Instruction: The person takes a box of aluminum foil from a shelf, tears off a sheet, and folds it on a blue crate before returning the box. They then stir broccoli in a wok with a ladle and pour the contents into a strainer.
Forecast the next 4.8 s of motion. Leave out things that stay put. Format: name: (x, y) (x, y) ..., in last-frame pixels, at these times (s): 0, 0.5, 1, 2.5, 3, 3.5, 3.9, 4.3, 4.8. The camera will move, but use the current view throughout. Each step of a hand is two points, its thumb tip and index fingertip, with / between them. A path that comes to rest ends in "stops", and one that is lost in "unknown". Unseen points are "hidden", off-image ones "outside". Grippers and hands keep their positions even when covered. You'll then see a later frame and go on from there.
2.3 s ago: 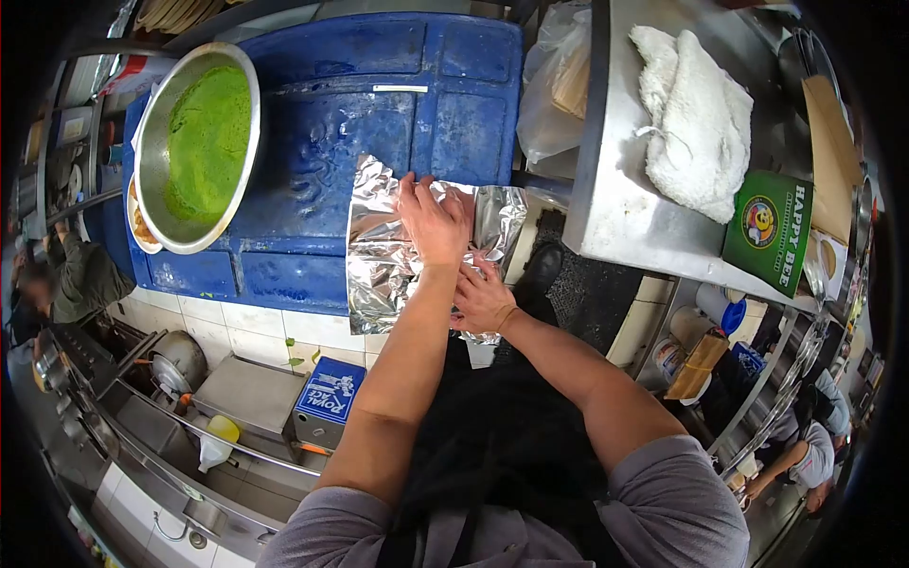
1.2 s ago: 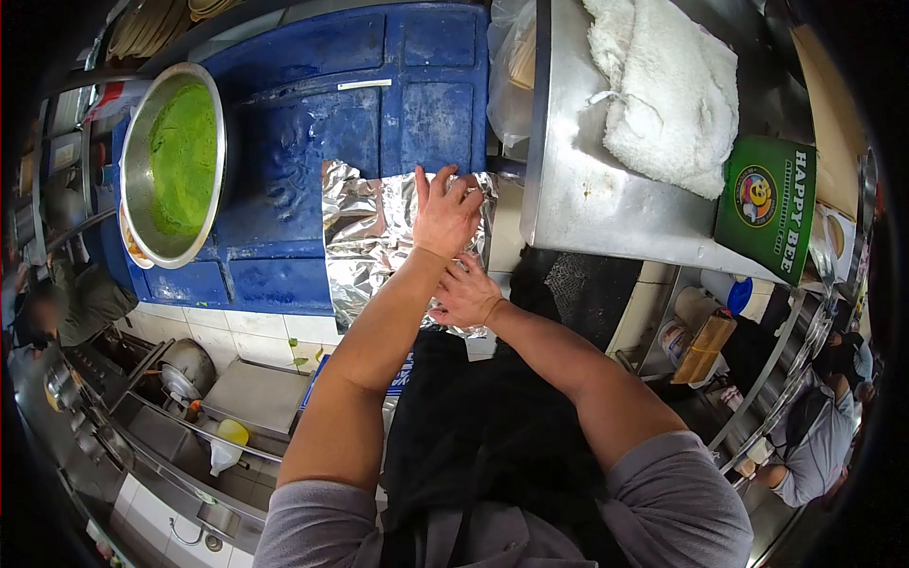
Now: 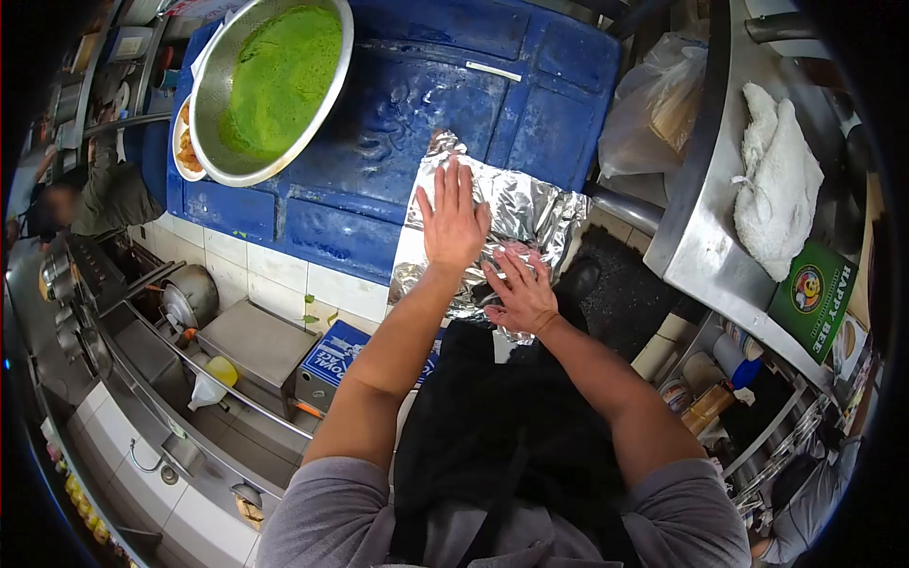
left hand: (483, 202)/(463, 164) (457, 250)/(454, 215) (456, 255)/(451, 219) (675, 381)/(667, 363) (648, 459)/(652, 456) (575, 539)/(572, 539) (639, 548)/(634, 547) (746, 512)/(740, 514) unknown
right hand: (490, 307)/(486, 265) (491, 304)/(486, 262) (491, 319)/(477, 279) (567, 463)/(568, 447) (539, 403)/(544, 394) (512, 393)/(526, 388) (498, 426)/(515, 426) (528, 428)/(544, 427) (495, 441)/(508, 439)

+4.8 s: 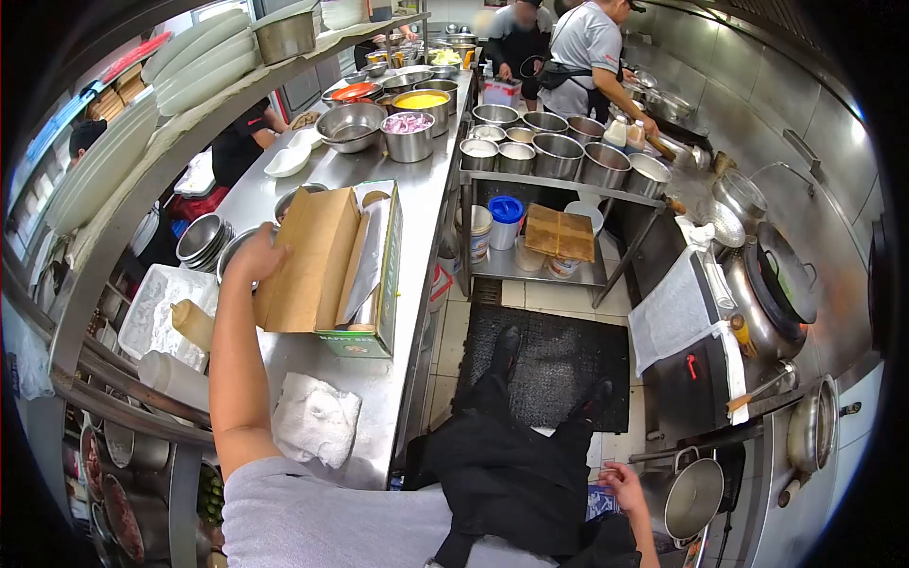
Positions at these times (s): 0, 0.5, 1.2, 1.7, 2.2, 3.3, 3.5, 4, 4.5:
green Happy Bee aluminum foil box: (348, 267) (360, 267) (356, 269) (354, 268) (359, 268) (365, 265) (370, 263) (365, 274) (356, 272)
left hand: (289, 247)/(273, 223) (372, 242)/(360, 189) (359, 253)/(362, 199) (353, 248)/(352, 196) (361, 244)/(362, 194) (367, 254)/(363, 202) (363, 254)/(357, 206) (355, 273)/(333, 236) (364, 304)/(328, 262)
right hand: (608, 473)/(606, 460) (576, 370)/(557, 339) (460, 342)/(435, 296) (473, 355)/(446, 313) (476, 358)/(450, 321) (530, 213)/(503, 187) (445, 174)/(411, 144) (383, 187)/(349, 186) (381, 193)/(353, 190)

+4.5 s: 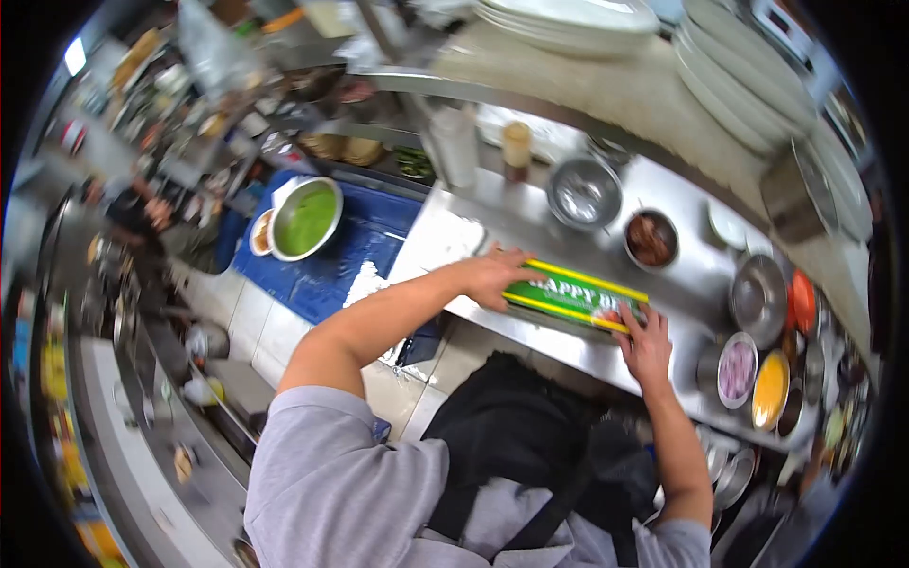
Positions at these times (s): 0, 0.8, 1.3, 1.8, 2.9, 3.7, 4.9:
green Happy Bee aluminum foil box: (571, 295) (564, 299) (388, 411) (277, 382) (101, 302) (128, 228) (149, 114)
left hand: (499, 301)/(544, 274) (480, 319)/(511, 267) (290, 468)/(259, 405) (222, 428)/(210, 396) (90, 344)/(86, 341) (106, 247)/(110, 233) (144, 103)/(157, 77)
right hand: (617, 332)/(623, 302) (616, 350)/(630, 295) (483, 462)/(508, 342) (280, 357)/(290, 304) (283, 288)/(300, 272) (127, 221)/(140, 189) (120, 143)/(118, 131)

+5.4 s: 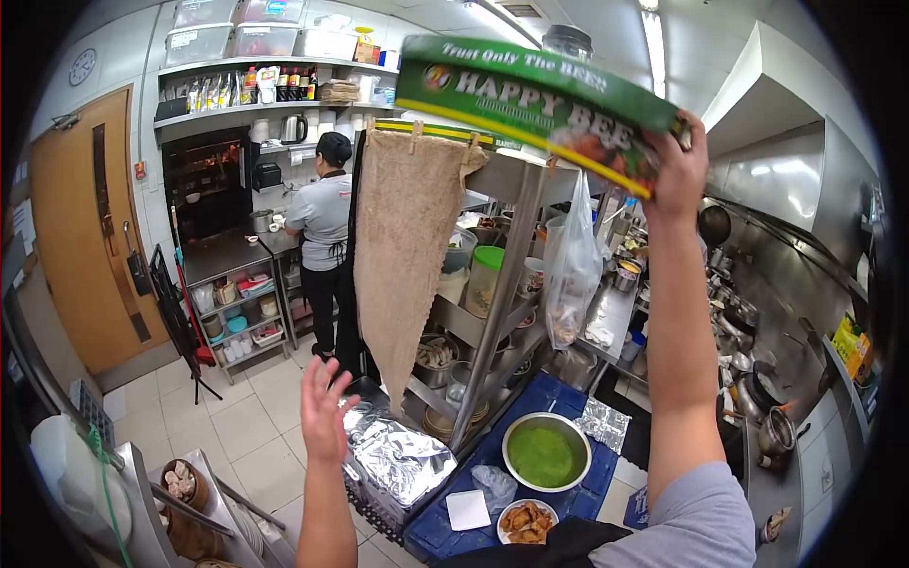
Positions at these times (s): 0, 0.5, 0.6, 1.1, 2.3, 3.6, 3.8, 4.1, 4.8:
green Happy Bee aluminum foil box: (540, 111) (469, 99) (466, 103) (543, 118) hidden hidden hidden hidden hidden
left hand: (328, 389)/(312, 355) (387, 455)/(377, 430) (409, 470)/(400, 446) (562, 538)/(577, 523) (789, 472)/(786, 473) (677, 407)/(677, 408) (676, 396)/(676, 398) (680, 363)/(679, 365) (669, 359)/(670, 362)
right hand: (651, 121)/(668, 105) (510, 86)/(549, 67) (509, 87)/(560, 59) (669, 521)/(663, 501) (755, 563)/(748, 567) (737, 407)/(734, 404) (724, 394)/(720, 391) (725, 396)/(724, 399) (740, 396)/(741, 401)

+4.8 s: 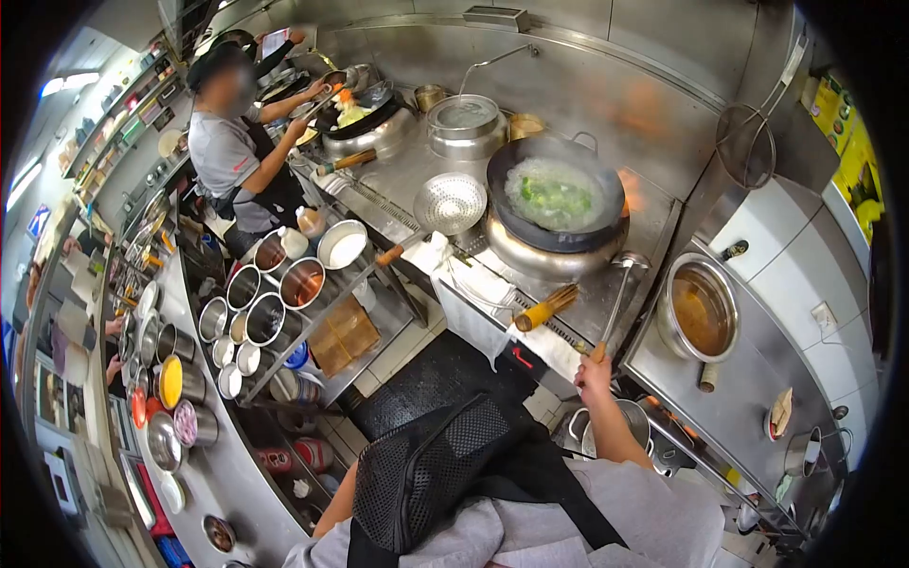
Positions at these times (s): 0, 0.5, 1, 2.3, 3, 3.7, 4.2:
long steel ladle with wooden handle: (615, 310) (609, 251) (563, 212) (538, 219) stops
left hand: (391, 454)/(397, 450) (374, 357)/(380, 350) (363, 348)/(371, 344) (363, 351)/(387, 283) (318, 299)/(347, 258) (275, 309)/(300, 275) (265, 318)/(289, 283)
right hand: (582, 351)/(591, 351) (607, 329)/(622, 298) (550, 256)/(569, 229) (480, 287)/(462, 318) (507, 196)/(505, 225) (413, 207)/(446, 185) (381, 215)/(436, 182)

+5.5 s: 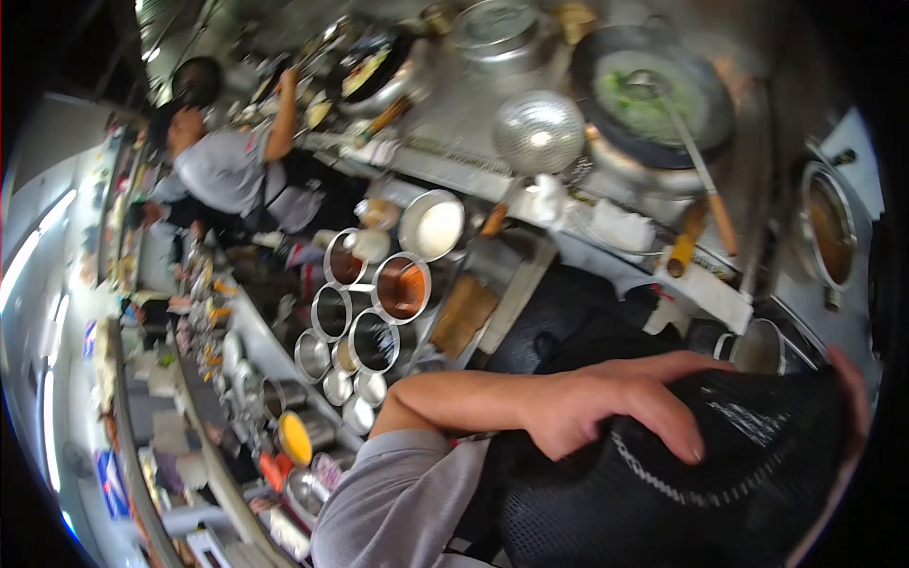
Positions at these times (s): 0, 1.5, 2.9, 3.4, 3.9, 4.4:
long steel ladle with wooden handle: (692, 153) (719, 163) (720, 142) (725, 106) (709, 144) (723, 138)
left hand: (614, 492)/(685, 448) (478, 399)/(476, 390) (499, 388)/(502, 378) (500, 379)/(504, 366) (502, 391)/(505, 377) (509, 370)/(514, 355)

